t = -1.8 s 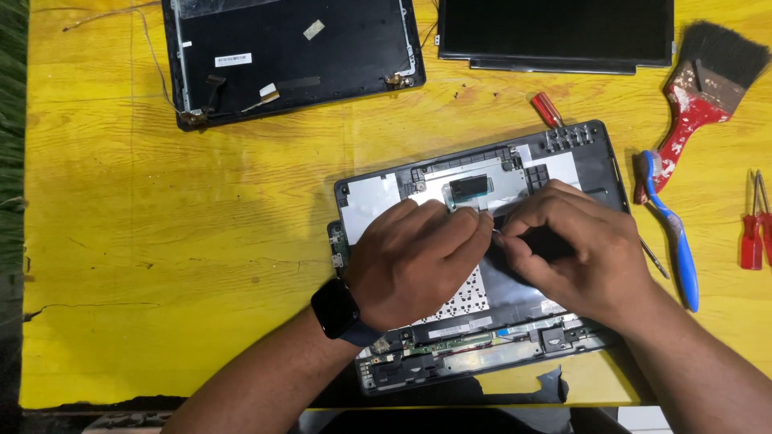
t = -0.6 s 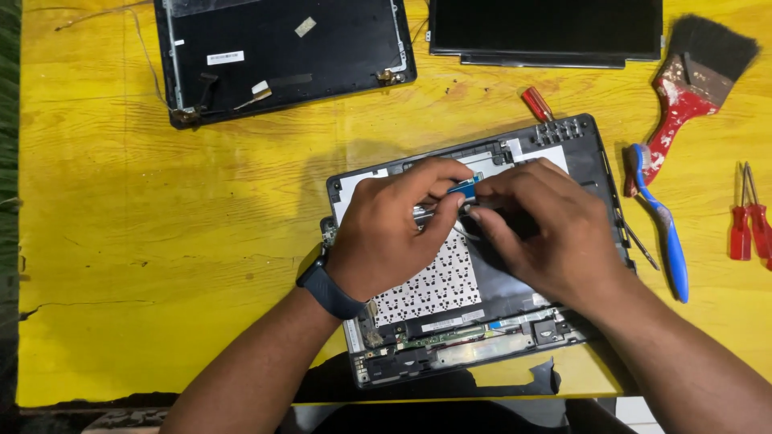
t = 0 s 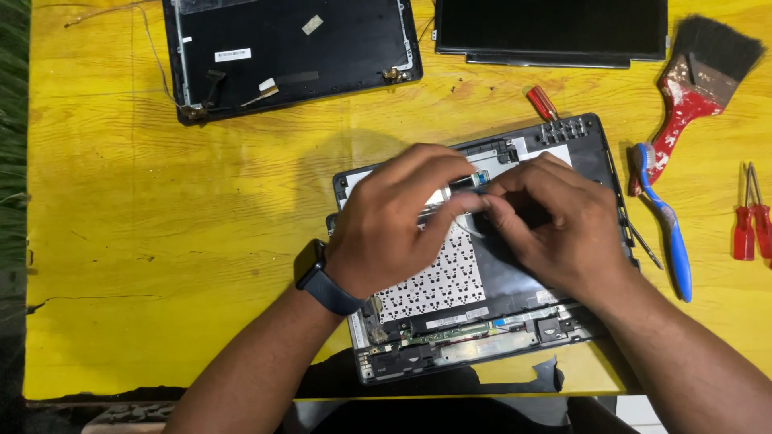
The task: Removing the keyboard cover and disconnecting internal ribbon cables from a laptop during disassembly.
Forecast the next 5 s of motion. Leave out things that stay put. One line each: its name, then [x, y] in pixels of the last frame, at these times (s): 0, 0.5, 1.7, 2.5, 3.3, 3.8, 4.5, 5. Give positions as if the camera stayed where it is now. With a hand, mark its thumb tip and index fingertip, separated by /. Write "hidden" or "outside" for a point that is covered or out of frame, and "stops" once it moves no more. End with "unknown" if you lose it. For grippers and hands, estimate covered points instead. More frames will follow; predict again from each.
left hand: [478, 197]/[474, 171] [438, 173]/[443, 172] [461, 199]/[497, 175] [469, 209]/[485, 173] [463, 212]/[475, 183] [435, 194]/[464, 174] [433, 190]/[456, 179] [472, 213]/[469, 215]
right hand: [483, 197]/[492, 198] [504, 183]/[513, 188] [490, 209]/[498, 209] [480, 223]/[492, 184] [504, 204]/[493, 186] [578, 161]/[574, 143] [683, 135]/[661, 124] [521, 211]/[505, 191]

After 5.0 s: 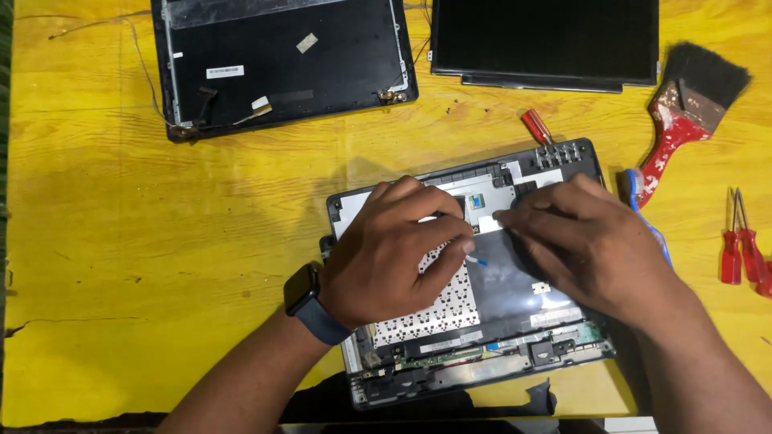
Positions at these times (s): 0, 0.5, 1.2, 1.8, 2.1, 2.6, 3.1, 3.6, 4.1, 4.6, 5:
white ribbon cable with blue tips: [469, 256] [457, 250] [458, 248] [455, 243] [454, 245] [459, 247] [462, 247] [463, 247] [462, 246] [460, 245] [451, 243]
left hand: [468, 243]/[465, 243] [463, 194]/[466, 208] [462, 189]/[455, 210] [473, 180]/[464, 198] [464, 184]/[467, 195] [471, 194]/[477, 193] [483, 193]/[476, 193] [472, 190]/[478, 196] [473, 189]/[479, 195] [474, 188]/[479, 193] [472, 199]/[479, 193]
right hand: [516, 238]/[500, 217] [511, 237]/[497, 218] [519, 234]/[509, 213] [506, 232]/[493, 213] [509, 232]/[495, 215] [512, 231]/[497, 210] [513, 228]/[498, 202] [511, 229]/[499, 203] [503, 234]/[481, 205] [496, 229]/[483, 209] [507, 251]/[484, 234]

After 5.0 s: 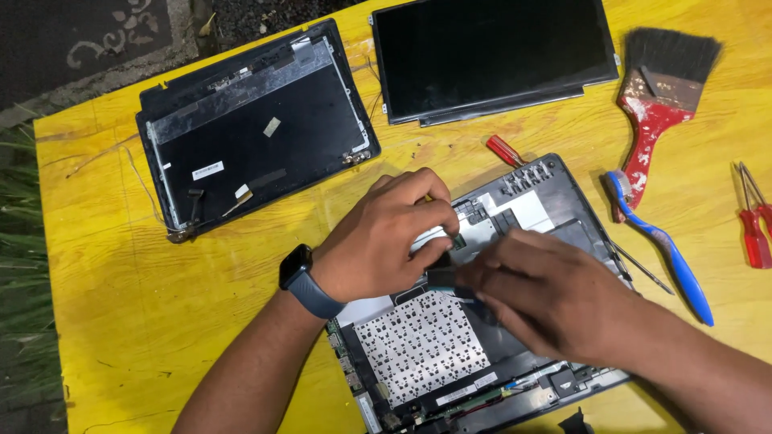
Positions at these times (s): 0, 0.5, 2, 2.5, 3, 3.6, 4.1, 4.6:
white ribbon cable with blue tips: [434, 289] [431, 286] [439, 289] [429, 284] [428, 291] [422, 279] [429, 280] [436, 280]
left hand: [446, 240]/[450, 235] [446, 228]/[444, 242] [451, 231]/[447, 236] [434, 217]/[433, 241] [450, 223]/[433, 242] [443, 234]/[437, 244] [473, 223]/[468, 235] [481, 227]/[477, 233]
right hand: [480, 296]/[457, 280] [480, 317]/[455, 296] [491, 298]/[477, 276] [458, 314]/[441, 290] [455, 331]/[430, 298] [451, 333]/[427, 298] stops

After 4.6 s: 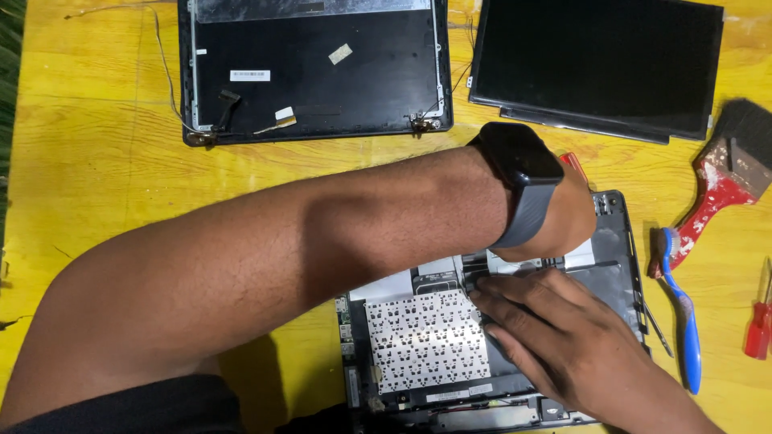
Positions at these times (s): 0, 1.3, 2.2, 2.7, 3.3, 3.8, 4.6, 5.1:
white ribbon cable with blue tips: [457, 271] [461, 280] [461, 270] [470, 288] [473, 298] stops
left hand: [523, 233]/[516, 238] [530, 250]/[517, 246] [504, 225]/[492, 236] [500, 214]/[482, 235] [481, 269]/[475, 243] [471, 268]/[468, 247] [476, 266]/[479, 242] [476, 267]/[482, 242]
right hand: [489, 332]/[473, 293] [491, 333]/[475, 292] [494, 333]/[476, 294] [537, 269]/[530, 250] [515, 238]/[525, 249] [496, 246]/[508, 239] [500, 243]/[502, 241] [503, 244]/[503, 242]

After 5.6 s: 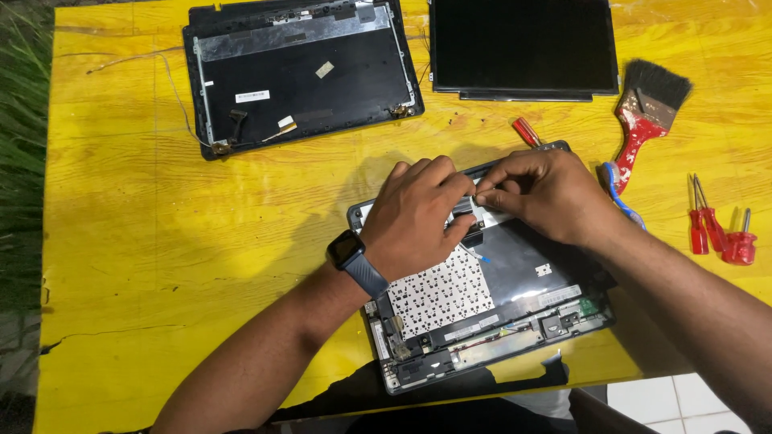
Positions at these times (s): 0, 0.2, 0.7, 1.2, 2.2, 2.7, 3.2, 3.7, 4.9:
laptop keyboard cover panel: [481, 253] [481, 253] [482, 251] [486, 249] [495, 238] [498, 238] [493, 234] [490, 228] [501, 226]
white ribbon cable with blue tips: [463, 248] [463, 248] [464, 249] [467, 248] [474, 240] [469, 240] [462, 231] [461, 230] [468, 230]
left hand: [466, 217]/[466, 194] [466, 216]/[467, 192] [468, 215]/[469, 190] [466, 216]/[469, 190] [483, 197]/[481, 193] [472, 190]/[475, 200] [467, 190]/[468, 202] [468, 187]/[464, 203] [470, 183]/[471, 201]
right hand: [481, 201]/[484, 194] [480, 199]/[482, 191] [484, 198]/[481, 189] [503, 212]/[489, 199] [522, 201]/[509, 186] [524, 201]/[511, 186] [488, 248]/[487, 229] [488, 244]/[480, 221] [497, 241]/[489, 220]

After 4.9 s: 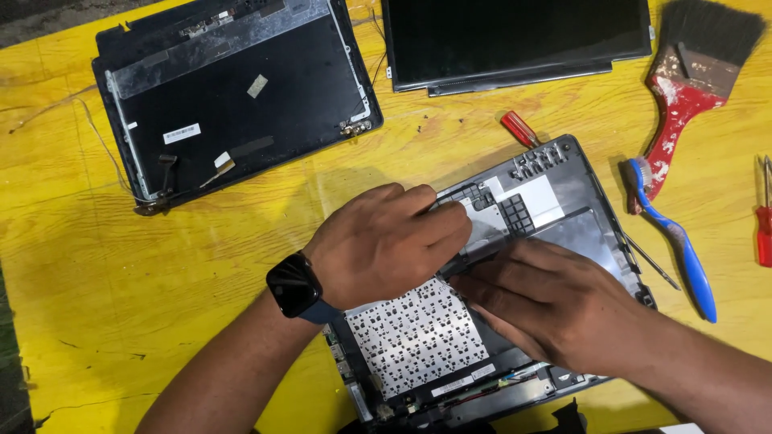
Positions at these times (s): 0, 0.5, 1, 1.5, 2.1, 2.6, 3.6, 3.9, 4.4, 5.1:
laptop keyboard cover panel: [474, 283] [475, 283] [472, 286] [468, 288] [464, 290] [464, 291] [472, 287] [472, 291] [467, 296] [469, 309]
white ribbon cable with blue tips: [440, 278] [436, 275] [439, 277] [440, 286] [438, 286] [436, 287] [442, 284] [441, 286] [438, 290] [447, 299]
left hand: [440, 215]/[441, 240] [434, 220]/[448, 235] [446, 217]/[444, 240] [439, 222]/[432, 239] [439, 224]/[432, 239] [433, 225]/[430, 239] [428, 230]/[450, 223] [432, 236]/[450, 230] [436, 227]/[429, 228] [435, 272]/[435, 272]
right hand: [468, 307]/[456, 280] [468, 306]/[457, 280] [474, 307]/[457, 283] [487, 276]/[478, 252] [474, 277]/[459, 240] [506, 264]/[494, 238] [545, 245]/[523, 231] [509, 269]/[472, 240] [535, 237]/[500, 228] [551, 213]/[536, 187]

